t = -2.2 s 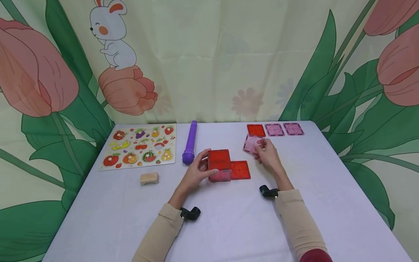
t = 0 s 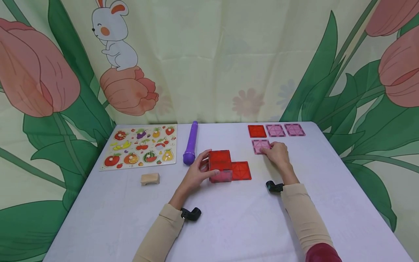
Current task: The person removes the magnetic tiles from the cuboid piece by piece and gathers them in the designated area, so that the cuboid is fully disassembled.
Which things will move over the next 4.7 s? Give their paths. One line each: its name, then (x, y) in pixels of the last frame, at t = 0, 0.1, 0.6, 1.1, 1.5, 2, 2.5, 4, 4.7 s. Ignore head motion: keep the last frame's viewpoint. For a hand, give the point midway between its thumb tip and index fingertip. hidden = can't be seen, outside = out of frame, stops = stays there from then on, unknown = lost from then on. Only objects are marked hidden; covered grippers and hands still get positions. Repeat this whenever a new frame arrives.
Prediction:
red square magnetic tile: (241, 170) (241, 170) (241, 170) (241, 170) (241, 170) (241, 170) (242, 171) (263, 158) (281, 146)
right hand: (268, 148) (269, 148) (270, 145) (259, 151) (249, 159) (242, 167) (243, 169) (273, 155) (292, 145)

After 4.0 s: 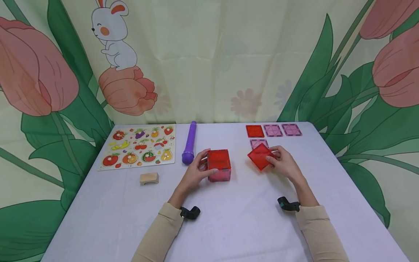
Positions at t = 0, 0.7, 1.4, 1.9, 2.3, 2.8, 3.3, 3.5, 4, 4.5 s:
red square magnetic tile: (261, 156) (278, 145) (284, 146) (282, 146) stops
right hand: (270, 154) (289, 145) (296, 146) (292, 146) (291, 147) (290, 148) (292, 146) (293, 144) (285, 138) (274, 136)

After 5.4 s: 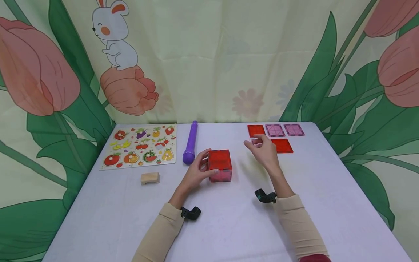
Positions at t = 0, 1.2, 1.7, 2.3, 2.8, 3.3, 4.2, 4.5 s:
red square magnetic tile: (220, 159) (220, 159) (220, 159) (219, 158) (220, 158) (224, 149) (256, 143) (272, 139)
right hand: (252, 139) (228, 152) (227, 153) (226, 153) (227, 152) (233, 147) (267, 141) (283, 139)

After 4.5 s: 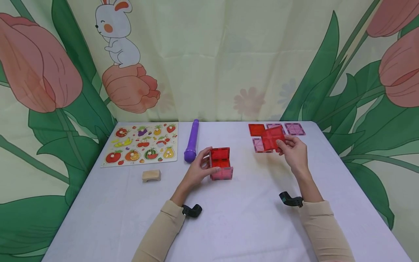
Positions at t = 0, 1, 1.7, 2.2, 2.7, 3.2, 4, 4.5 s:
red square magnetic tile: (273, 138) (303, 141) (308, 146) (309, 147) (306, 145) stops
right hand: (284, 138) (315, 140) (320, 145) (320, 147) (314, 147) (313, 145) (311, 137) (299, 134)

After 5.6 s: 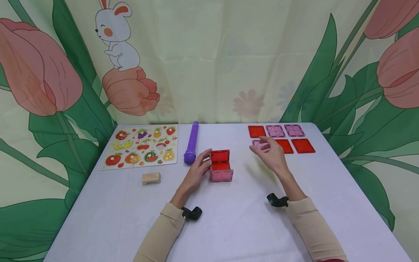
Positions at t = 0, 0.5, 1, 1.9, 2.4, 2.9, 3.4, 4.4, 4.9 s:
pink square magnetic tile: (222, 175) (222, 175) (222, 175) (222, 176) (222, 176) (228, 177) (243, 167) (264, 163) (267, 165)
right hand: (258, 142) (243, 151) (230, 164) (229, 177) (229, 180) (235, 177) (251, 168) (272, 159) (276, 161)

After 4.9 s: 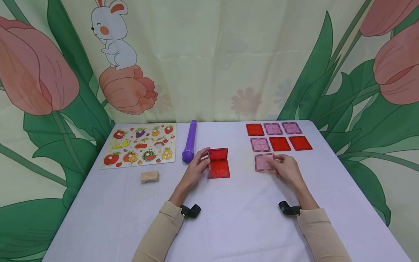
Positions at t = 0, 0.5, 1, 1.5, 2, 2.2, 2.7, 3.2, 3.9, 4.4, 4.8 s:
right hand: (274, 158) (275, 162) (275, 163) (276, 161) (263, 149) (257, 147) (243, 146) (232, 150) (227, 154) stops

